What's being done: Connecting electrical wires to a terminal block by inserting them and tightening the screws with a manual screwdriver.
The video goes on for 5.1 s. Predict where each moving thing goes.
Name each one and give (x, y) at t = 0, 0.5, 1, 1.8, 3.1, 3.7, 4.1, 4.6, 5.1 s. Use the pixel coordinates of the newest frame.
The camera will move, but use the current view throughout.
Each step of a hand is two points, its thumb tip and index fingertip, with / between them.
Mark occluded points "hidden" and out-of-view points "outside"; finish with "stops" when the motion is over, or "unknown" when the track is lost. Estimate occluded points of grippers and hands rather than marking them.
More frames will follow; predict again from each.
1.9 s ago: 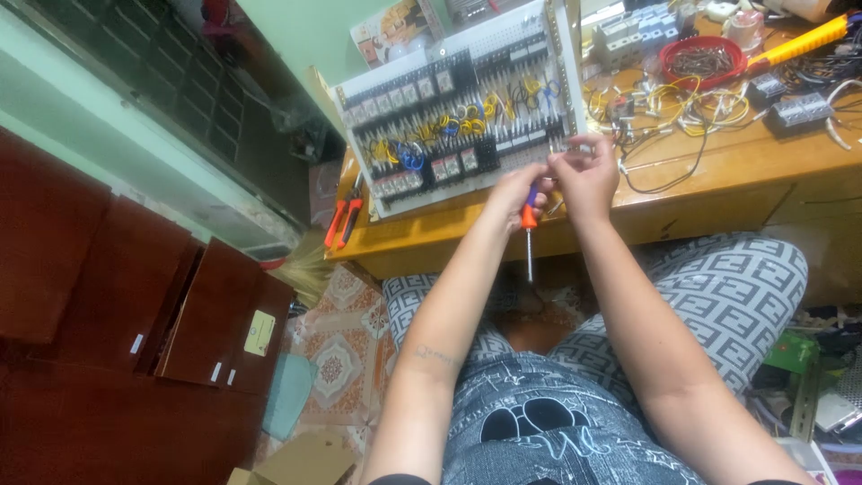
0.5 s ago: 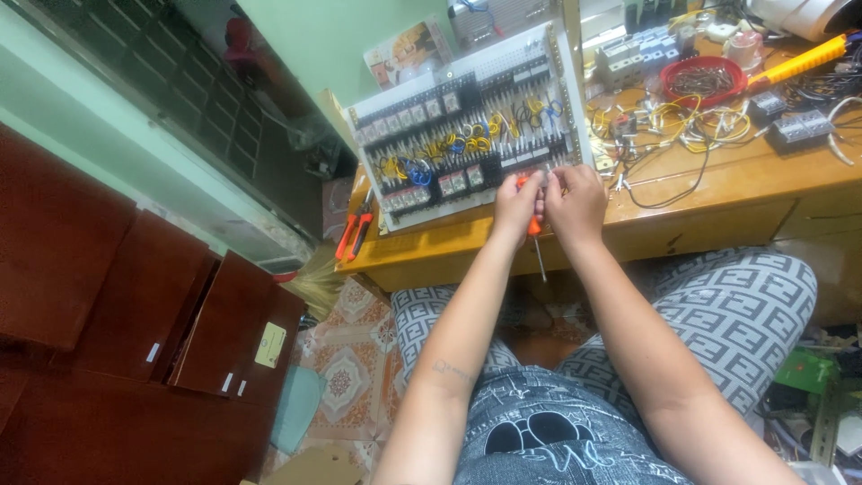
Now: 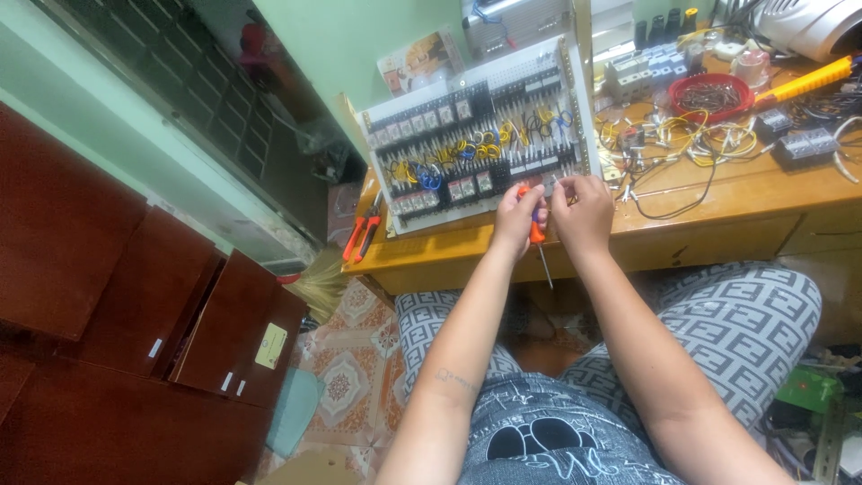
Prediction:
orange and blue screwdriver: (537, 234) (539, 234) (540, 236) (539, 238) (538, 235) (538, 233) (538, 233) (523, 194) (519, 168)
left hand: (543, 187)/(537, 190) (550, 186)/(551, 185) (551, 183)/(548, 183) (550, 185)/(547, 187) (554, 185)/(554, 179) (548, 193)/(550, 180) (548, 195)/(553, 177) (546, 205)/(540, 183) (531, 170)/(519, 160)
right hand: (557, 186)/(559, 187) (556, 190)/(557, 188) (577, 167)/(595, 142) (587, 173)/(596, 155) (553, 185)/(554, 185) (545, 186)/(550, 185) (548, 185)/(552, 185) stops

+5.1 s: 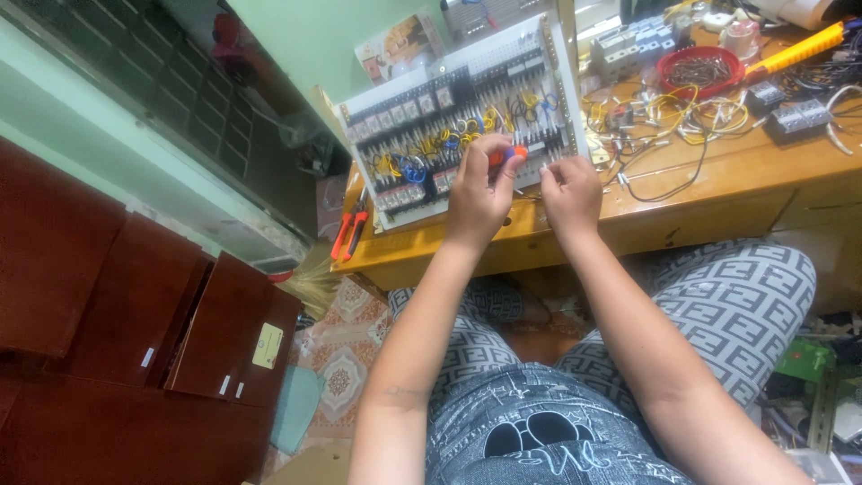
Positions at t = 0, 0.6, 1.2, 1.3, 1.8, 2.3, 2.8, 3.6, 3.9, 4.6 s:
orange and blue screwdriver: (506, 156) (535, 167) hidden hidden hidden hidden (544, 154) hidden hidden hidden
left hand: (519, 158)/(506, 147) (545, 162)/(541, 155) (552, 170)/(558, 167) (549, 167)/(561, 165) (557, 155)/(577, 127) (562, 164)/(568, 139) (567, 164)/(558, 139) (563, 160)/(570, 135) (560, 164)/(576, 126) (554, 162)/(579, 121)

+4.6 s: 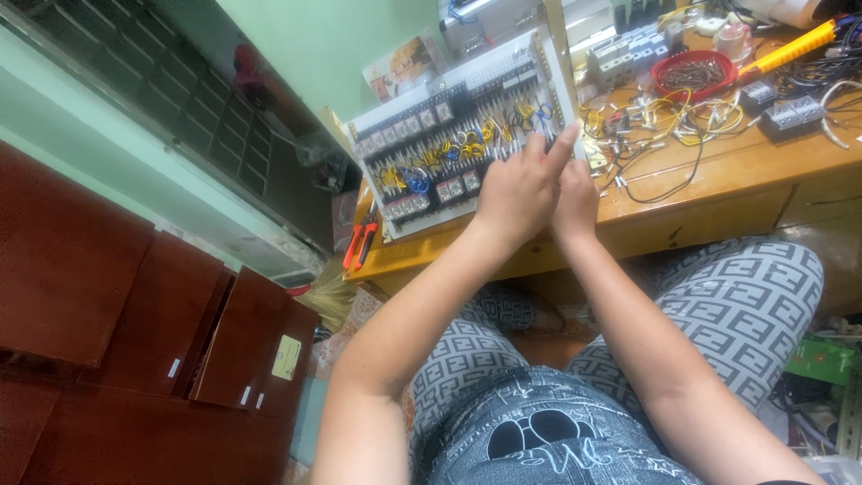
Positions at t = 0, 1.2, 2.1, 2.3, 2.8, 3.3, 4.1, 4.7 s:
left hand: (552, 168)/(573, 128) (559, 167)/(551, 148) (537, 157)/(538, 132) (538, 171)/(541, 137) (553, 166)/(560, 145) (560, 165)/(568, 123) (530, 142)/(544, 104) (544, 142)/(549, 104)

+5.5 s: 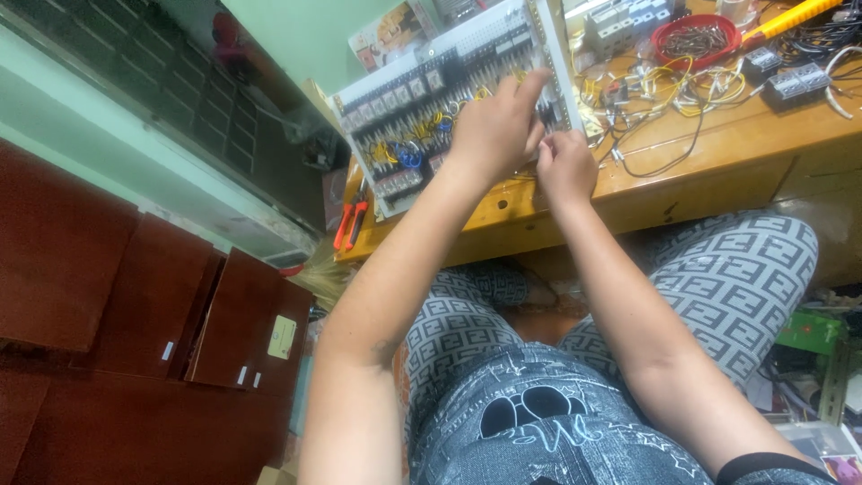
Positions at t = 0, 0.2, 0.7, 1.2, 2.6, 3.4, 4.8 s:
left hand: (536, 116)/(541, 79) (534, 116)/(545, 82) (542, 105)/(550, 76) (537, 110)/(546, 82) (553, 113)/(552, 77) (548, 110)/(541, 83) (553, 119)/(558, 68)
right hand: (545, 142)/(543, 151) (547, 144)/(544, 154) (541, 141)/(544, 150) (543, 143)/(547, 153) (549, 147)/(544, 140) (543, 134)/(545, 131) (539, 128)/(546, 120)

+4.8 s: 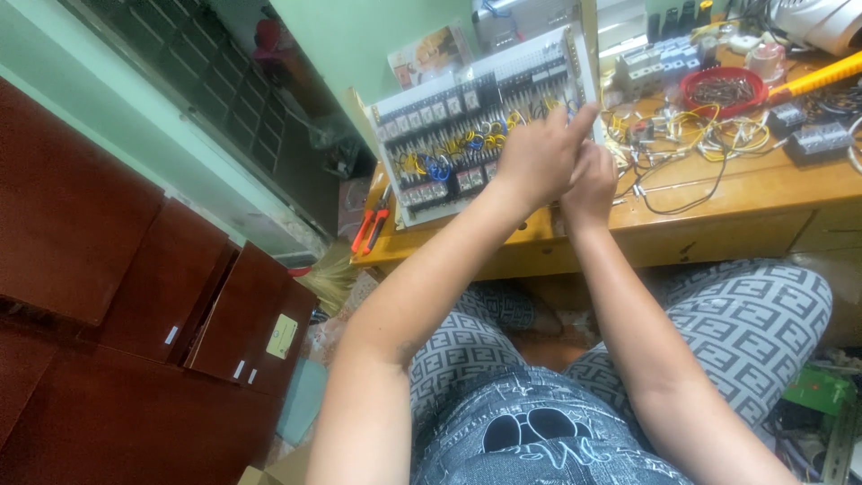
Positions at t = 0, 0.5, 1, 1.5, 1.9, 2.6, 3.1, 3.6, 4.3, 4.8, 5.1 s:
short yellow wire with white ferrules: hidden hidden hidden hidden hidden hidden hidden hidden (555, 207) (568, 206) (572, 201)
left hand: (584, 151)/(594, 104) (578, 141)/(580, 124) (576, 142)/(581, 109) (568, 143)/(571, 130) (574, 137)/(569, 134) (571, 151)/(574, 152) (571, 157)/(581, 147) (495, 218)/(492, 215) (479, 222)/(478, 220) stops
right hand: (566, 158)/(574, 151) (587, 169)/(582, 146) (576, 164)/(576, 146) (571, 158)/(575, 146) (570, 157)/(575, 145) (573, 165)/(580, 150) (574, 168)/(577, 163) (567, 178)/(572, 179) (564, 197)/(560, 199) (572, 196)/(568, 200) (575, 203)/(565, 192)

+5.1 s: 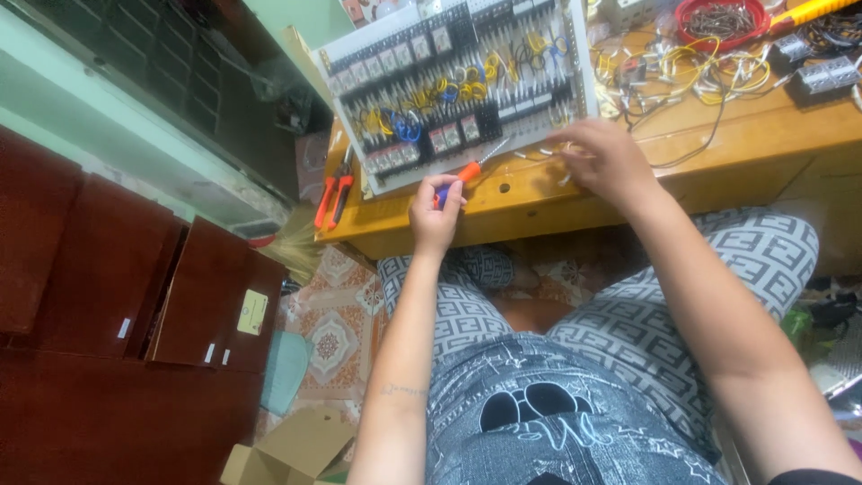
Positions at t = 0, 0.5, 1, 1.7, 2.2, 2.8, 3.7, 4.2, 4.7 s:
orange and blue screwdriver: (469, 172) (471, 174) (471, 173) (473, 175) (472, 175) (473, 176) (525, 128) hidden hidden
short yellow wire with white ferrules: (558, 154) (563, 136) (540, 132) (548, 126) (543, 134) (548, 124) (547, 123) hidden hidden
left hand: (459, 183)/(458, 180) (459, 184)/(459, 181) (460, 185)/(459, 182) (463, 185)/(461, 181) (463, 186)/(461, 182) (463, 186)/(461, 182) (527, 145)/(522, 141) (551, 114)/(557, 111) (547, 106)/(563, 98)
right hand: (560, 155)/(550, 143) (559, 157)/(571, 154) (545, 140)/(547, 136) (550, 129)/(547, 125) (542, 137)/(542, 132) (545, 127)/(541, 133) (544, 126)/(545, 130) (551, 123)/(550, 135) (552, 122)/(550, 138)

